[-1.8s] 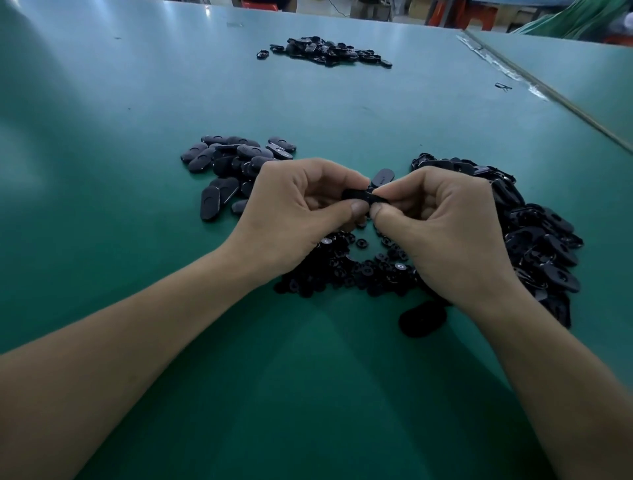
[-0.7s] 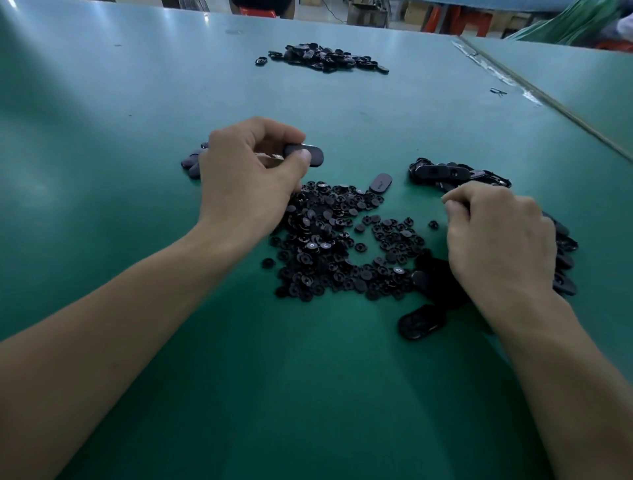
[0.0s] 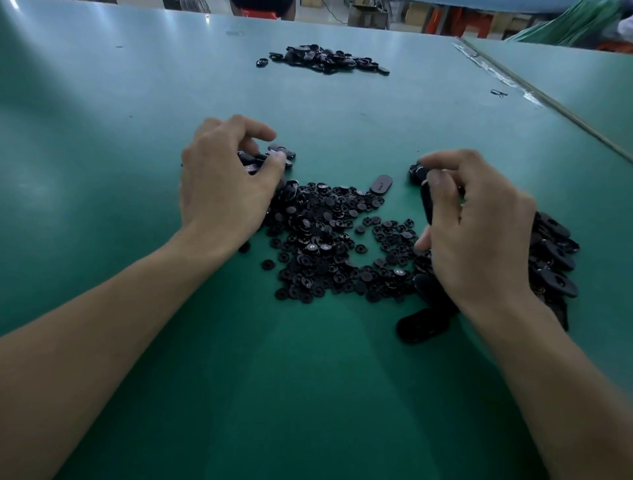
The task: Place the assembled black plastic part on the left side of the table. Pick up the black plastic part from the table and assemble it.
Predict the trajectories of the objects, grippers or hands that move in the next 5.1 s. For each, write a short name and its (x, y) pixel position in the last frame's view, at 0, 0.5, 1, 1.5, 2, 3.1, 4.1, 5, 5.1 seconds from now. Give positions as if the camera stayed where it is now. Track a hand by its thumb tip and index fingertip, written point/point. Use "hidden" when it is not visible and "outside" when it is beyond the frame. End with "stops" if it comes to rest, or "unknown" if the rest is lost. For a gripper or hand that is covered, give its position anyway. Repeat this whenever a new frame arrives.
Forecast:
black oval plastic part: (427, 201) (384, 204) (372, 201) (359, 192) (346, 188) (356, 191) (358, 203) (347, 197) (351, 198)
left hand: (281, 150)/(275, 135) (366, 179)/(375, 211) (355, 196)/(359, 186) (351, 195)/(356, 174) (338, 183)/(339, 172) (349, 205)/(346, 168) (353, 215)/(365, 188) (354, 208)/(360, 181) (354, 207)/(358, 182)
right hand: (441, 165)/(423, 156) (370, 200)/(382, 165) (355, 209)/(367, 183) (374, 200)/(380, 176) (349, 233)/(362, 240) (371, 199)/(375, 189) (363, 213)/(363, 208) (362, 208)/(352, 197) (362, 209)/(358, 196)

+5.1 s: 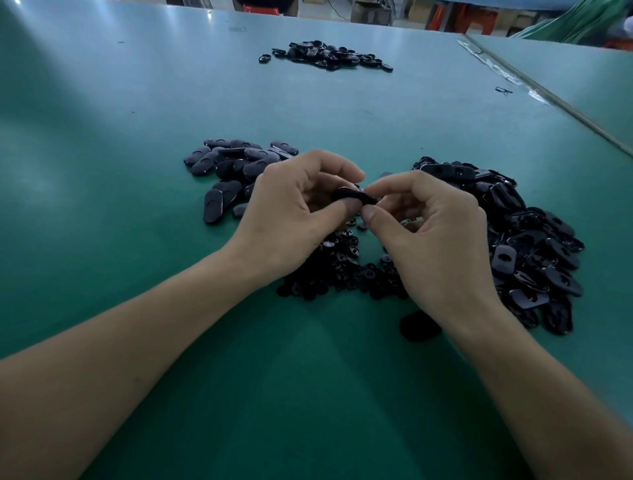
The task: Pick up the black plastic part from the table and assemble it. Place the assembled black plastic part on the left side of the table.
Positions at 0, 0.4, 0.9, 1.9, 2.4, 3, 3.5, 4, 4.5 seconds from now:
black oval plastic part: (354, 196) (359, 198) (360, 201) (285, 142) hidden hidden hidden hidden hidden
black oval plastic part: hidden hidden hidden hidden (405, 194) (374, 195) (359, 179) (351, 187) (355, 196)
left hand: (357, 205)/(362, 179) (355, 210)/(360, 177) (356, 215)/(358, 185) (282, 144)/(283, 124) (259, 139)/(255, 117) (364, 196)/(372, 186) (347, 180)/(350, 178) (343, 186)/(347, 174) (353, 204)/(360, 190)
right hand: (365, 207)/(361, 193) (363, 208)/(366, 193) (366, 209)/(368, 204) (469, 216)/(444, 190) (409, 187)/(406, 169) (392, 189)/(391, 185) (347, 238)/(349, 232) (370, 214)/(368, 220) (359, 206)/(362, 199)

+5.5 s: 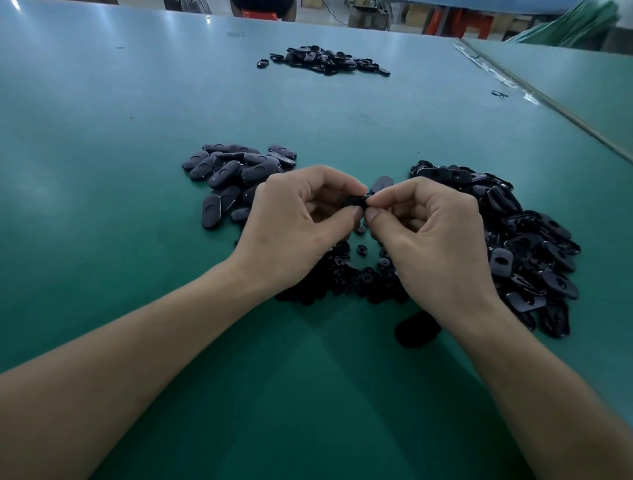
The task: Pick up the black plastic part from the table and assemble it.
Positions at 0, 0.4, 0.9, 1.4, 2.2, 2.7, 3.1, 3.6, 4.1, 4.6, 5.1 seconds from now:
black oval plastic part: (360, 201) (357, 202) (350, 196) (353, 199) (358, 203) (361, 199) (361, 199) (358, 204) (344, 197) (356, 201) (357, 202)
left hand: (357, 213)/(364, 193) (352, 214)/(361, 195) (353, 206)/(354, 188) (352, 203)/(354, 186) (349, 204)/(358, 198) (350, 215)/(354, 198) (352, 215)/(354, 198) (351, 218)/(358, 204) (352, 207)/(352, 191) (355, 216)/(355, 193) (354, 216)/(357, 196)
right hand: (368, 206)/(367, 206) (366, 210)/(360, 206) (363, 209)/(354, 195) (359, 209)/(372, 198) (365, 204)/(364, 198) (365, 209)/(365, 206) (363, 208)/(363, 203) (364, 213)/(360, 207) (358, 210)/(347, 192) (361, 212)/(366, 200) (365, 210)/(365, 208)

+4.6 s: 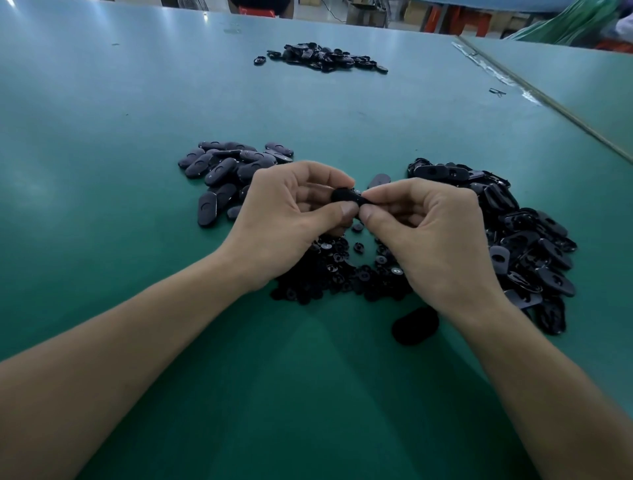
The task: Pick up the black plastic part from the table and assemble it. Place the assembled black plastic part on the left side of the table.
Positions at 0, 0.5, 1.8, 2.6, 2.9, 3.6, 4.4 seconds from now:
black oval plastic part: (352, 197) (353, 198) (283, 143) (270, 156) (265, 161) stops
black oval plastic part: hidden hidden hidden (387, 189) (369, 193) (345, 187) (351, 199)
left hand: (351, 213)/(351, 189) (351, 213)/(353, 192) (279, 145)/(279, 126) (342, 169)/(343, 166) (358, 203)/(362, 188) (337, 188)/(339, 176) (350, 205)/(353, 194)
right hand: (357, 208)/(362, 196) (361, 206)/(362, 204) (447, 215)/(436, 209) (411, 176)/(397, 165) (391, 185)/(380, 177) (352, 236)/(356, 236) (363, 199)/(354, 196)

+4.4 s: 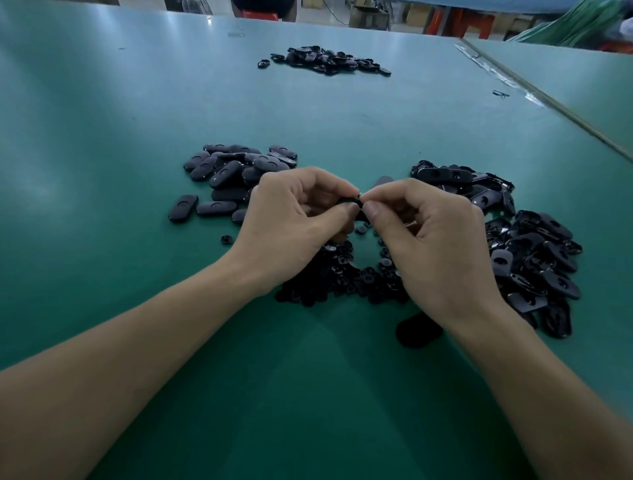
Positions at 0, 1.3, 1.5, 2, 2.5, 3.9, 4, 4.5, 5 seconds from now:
black oval plastic part: (355, 203) (362, 211) (358, 208) (358, 209) (358, 204) (322, 172) (309, 167) (276, 168) hidden
left hand: (354, 208)/(358, 198) (360, 221)/(370, 204) (360, 216)/(368, 198) (361, 218)/(368, 202) (359, 216)/(362, 194) (320, 167)/(328, 152) (310, 160)/(315, 145) (283, 158)/(281, 152) (300, 158)/(298, 159)
right hand: (367, 202)/(358, 200) (368, 213)/(385, 210) (371, 212)/(373, 212) (370, 209)/(369, 196) (366, 211)/(369, 206) (442, 220)/(459, 200) (440, 220)/(454, 203) (437, 216)/(441, 203) (463, 197)/(459, 209)

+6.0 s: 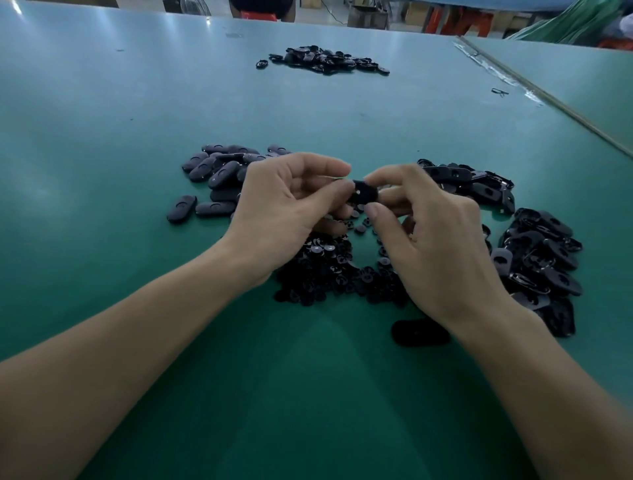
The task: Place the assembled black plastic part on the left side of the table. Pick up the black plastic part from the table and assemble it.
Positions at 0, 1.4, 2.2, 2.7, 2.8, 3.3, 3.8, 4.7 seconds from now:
black oval plastic part: (357, 192) (345, 191) (352, 203) (353, 204) (353, 202) (360, 204) stops
left hand: (346, 188)/(346, 176) (337, 192)/(340, 181) (352, 214)/(358, 200) (354, 213)/(359, 200) (353, 212)/(357, 197) (357, 218)/(361, 200) (356, 216)/(365, 198) (351, 208)/(358, 187)
right hand: (371, 202)/(366, 183) (355, 216)/(358, 225) (359, 210)/(356, 204) (366, 205)/(359, 199) (366, 204)/(358, 200) (366, 205)/(379, 209) (369, 205)/(383, 213) (364, 209)/(363, 193)

